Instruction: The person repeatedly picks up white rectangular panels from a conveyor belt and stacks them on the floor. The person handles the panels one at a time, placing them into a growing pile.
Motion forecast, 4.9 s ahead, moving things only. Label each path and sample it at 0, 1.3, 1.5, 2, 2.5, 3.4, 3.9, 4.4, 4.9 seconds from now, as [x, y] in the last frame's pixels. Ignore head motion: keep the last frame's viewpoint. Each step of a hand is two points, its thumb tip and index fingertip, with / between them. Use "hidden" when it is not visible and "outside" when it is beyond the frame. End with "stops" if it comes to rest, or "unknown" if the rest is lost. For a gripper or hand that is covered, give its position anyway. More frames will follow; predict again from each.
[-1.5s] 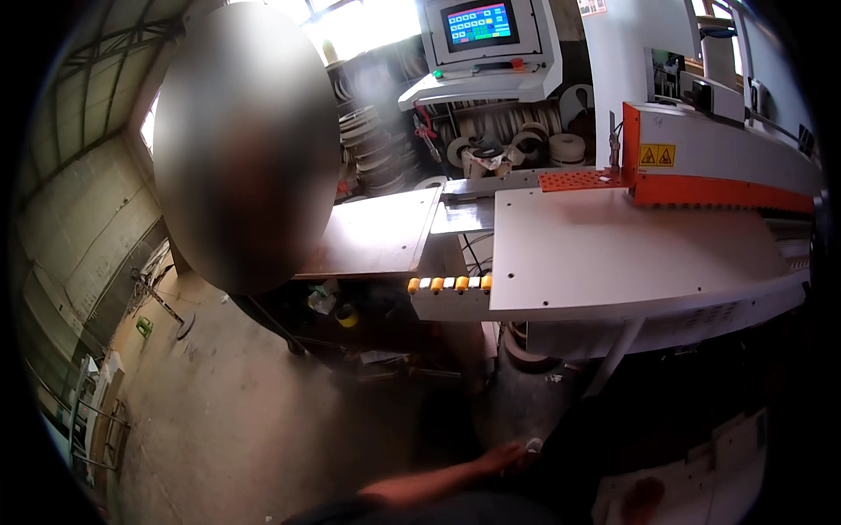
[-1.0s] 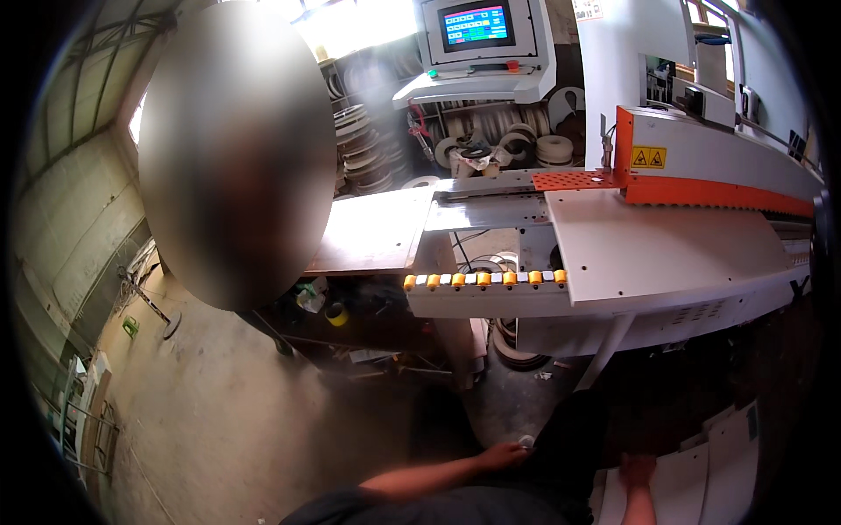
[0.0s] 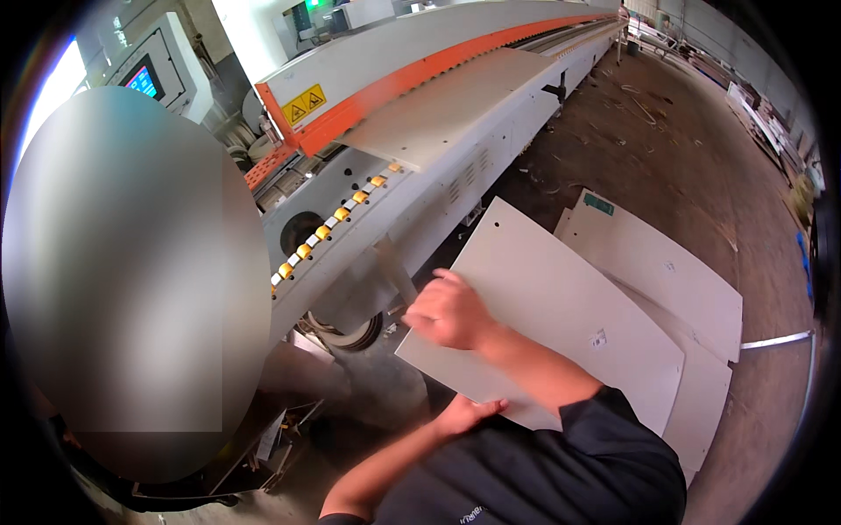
wide white panel with small sticker: [552, 322] [376, 310] [318, 346] [229, 377] [222, 349] [188, 322] [206, 301] [265, 243] [319, 203]
left hand: [505, 404]/[507, 390] [332, 444]/[334, 417] [288, 466]/[291, 437] [212, 463]/[214, 445] [190, 505]/[227, 497] [191, 442]/[218, 448] [203, 427]/[231, 434] [230, 376]/[255, 378] [333, 387]/[341, 385]
right hand: [416, 316]/[423, 309] [640, 334]/[618, 331] [602, 291]/[584, 291] [444, 252]/[422, 258] [402, 227]/[375, 240] [352, 263]/[360, 280] [376, 230]/[378, 246] [422, 266]/[418, 265] [578, 289]/[599, 274]

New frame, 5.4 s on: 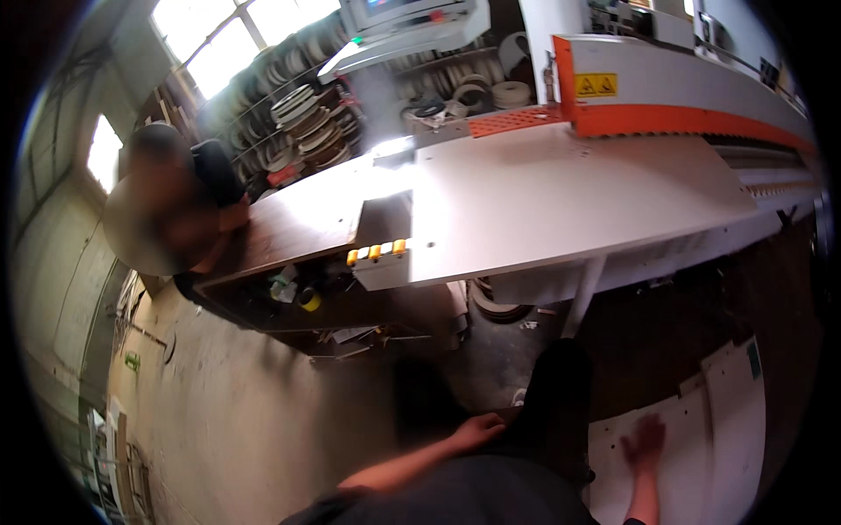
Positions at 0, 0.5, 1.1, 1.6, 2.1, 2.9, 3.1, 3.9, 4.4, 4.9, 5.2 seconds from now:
wide plain white panel: [650, 466] [652, 439] [646, 435] [614, 423] [637, 423] [647, 386] [607, 350] [437, 273] [417, 239] [431, 225] [450, 224]
left hand: [503, 427]/[503, 427] [510, 423]/[509, 423] [550, 438]/[558, 427] [573, 451]/[592, 437] [575, 458]/[597, 441] [498, 447]/[523, 425] [436, 421]/[464, 398] [265, 343]/[291, 320] [286, 322]/[311, 324] [294, 305]/[317, 318] [305, 306]/[335, 318]
right hand: [626, 438]/[644, 418] [606, 404]/[613, 413] [618, 372]/[623, 388] [683, 414]/[698, 401] [665, 477]/[668, 476] outside outside/[690, 516] [654, 365]/[642, 337] [575, 289]/[559, 296] [571, 255]/[561, 275] [593, 256]/[582, 272]

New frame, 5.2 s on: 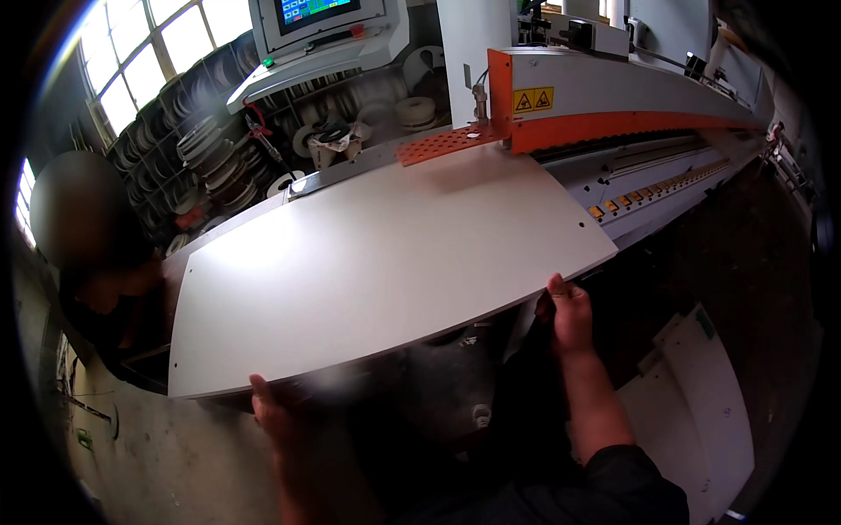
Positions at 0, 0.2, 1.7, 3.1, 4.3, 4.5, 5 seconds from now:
wide plain white panel: [388, 260] [398, 262] [755, 203] stops
narrow white panel with green label: [716, 400] [716, 400] [716, 400] [691, 374] [641, 424] [612, 413] [499, 371]
left hand: [248, 378]/[283, 384] [275, 370]/[308, 372] [451, 432]/[449, 425] [485, 441]/[483, 435] [535, 436]/[541, 415] [497, 450]/[503, 425] [308, 408]/[319, 377]
right hand: [554, 276]/[542, 293] [584, 261]/[570, 275] [664, 385]/[679, 374] [682, 404]/[671, 400] [672, 500]/[671, 486] [675, 494]/[674, 479] [676, 400]/[664, 378]

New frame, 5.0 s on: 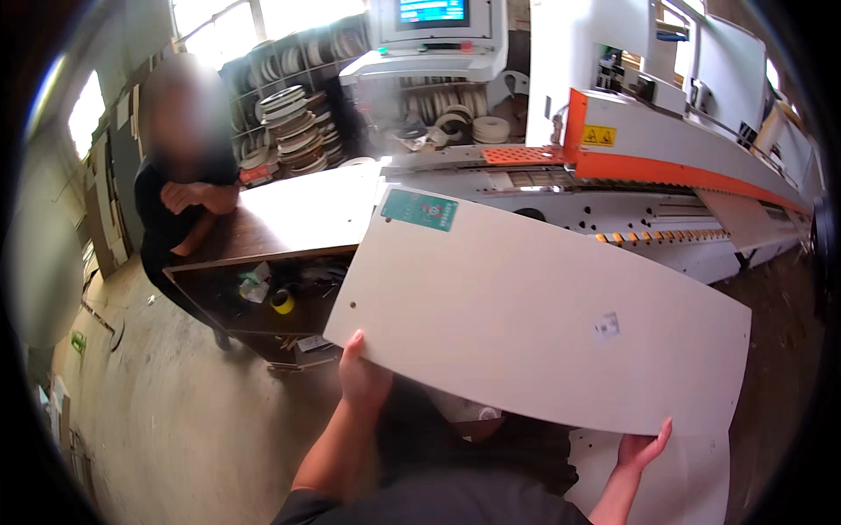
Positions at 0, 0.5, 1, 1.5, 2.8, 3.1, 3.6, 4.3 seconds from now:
narrow white panel with green label: [539, 322] [449, 274] [442, 231] [444, 211] [448, 169] [458, 174] [467, 218] [538, 151]
left hand: [360, 335]/[376, 313] [345, 315]/[367, 306] [307, 275]/[333, 281] [298, 265]/[310, 279] [314, 264]/[324, 278] [348, 259]/[353, 280] [413, 315]/[402, 323] [429, 243]/[428, 238]
right hand: [672, 419]/[665, 398] [582, 335]/[566, 325] [619, 298]/[628, 287] [594, 267]/[606, 253] [590, 250]/[610, 237] [615, 249]/[631, 235] [611, 239]/[620, 231] [598, 248]/[614, 237]

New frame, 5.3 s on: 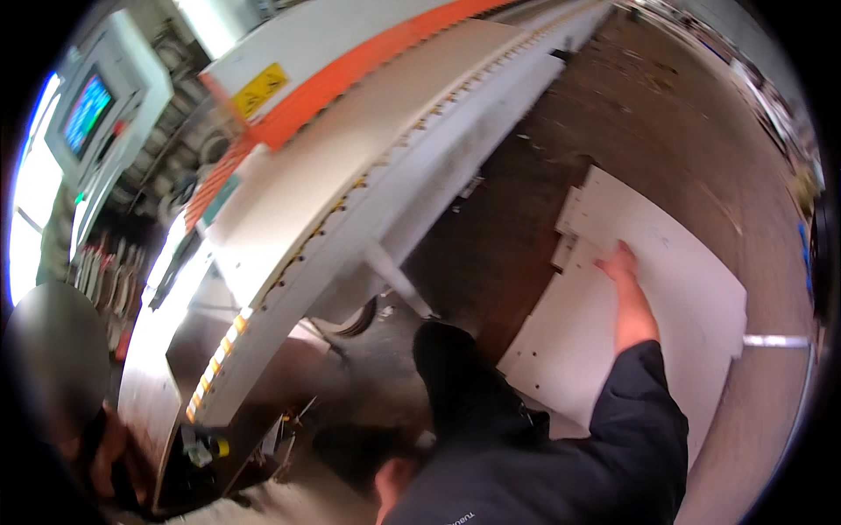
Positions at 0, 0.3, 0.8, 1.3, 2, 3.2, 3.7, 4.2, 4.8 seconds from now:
narrow white panel with small sticker: [660, 247] [657, 254] [625, 300] [602, 322] [480, 394] [186, 419] [177, 387] [164, 364] [178, 335]
left hand: [411, 466]/[408, 465] [411, 458]/[407, 458] [481, 354]/[474, 337] [494, 334]/[482, 329] [355, 461]/[354, 428] [208, 479]/[225, 472] [191, 465]/[208, 466] [178, 449]/[196, 455] [180, 435]/[198, 444]
right hand: [596, 263]/[621, 240] [601, 272]/[628, 250] [566, 325]/[582, 310] [614, 368]/[605, 376] [673, 360]/[660, 339] [387, 324]/[380, 309] [383, 248]/[404, 201] [330, 234]/[342, 189] [350, 204]/[357, 164]

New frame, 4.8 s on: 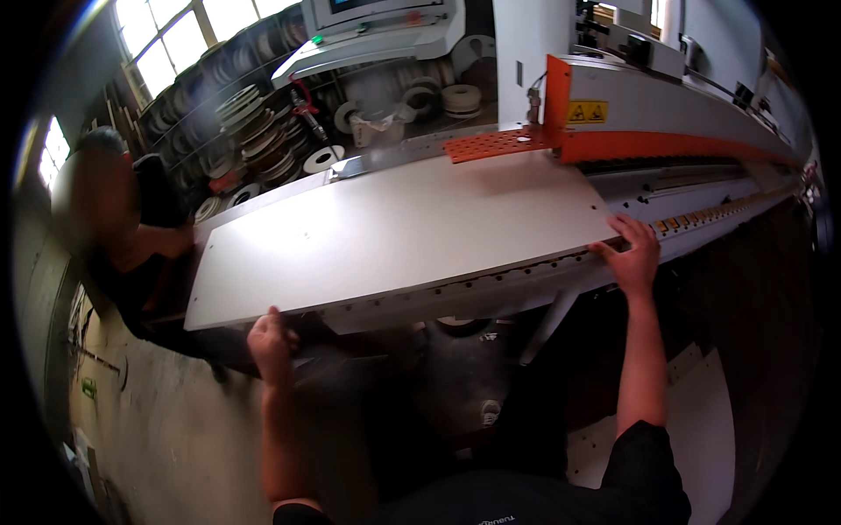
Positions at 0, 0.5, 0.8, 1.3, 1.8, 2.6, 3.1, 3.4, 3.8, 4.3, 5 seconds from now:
narrow white panel with small sticker: [401, 236] [411, 219] [422, 224] [482, 215] [548, 199] [642, 206] stops
left hand: [272, 308]/[284, 328] [334, 314]/[327, 303] [332, 330]/[313, 304] [394, 328]/[374, 294] [469, 324]/[465, 285] [466, 448]/[465, 441] [417, 430]/[419, 426] [421, 429]/[419, 430] [419, 458]/[424, 453] [372, 424]/[375, 420] [296, 452]/[304, 447]
right hand: [591, 247]/[612, 222] [617, 248]/[630, 225] [531, 297]/[558, 250] [524, 298]/[568, 247] [580, 296]/[602, 261] [591, 467]/[611, 455] [574, 444]/[593, 430] [575, 457]/[592, 441] [541, 464]/[553, 451] [569, 439]/[566, 443] outside

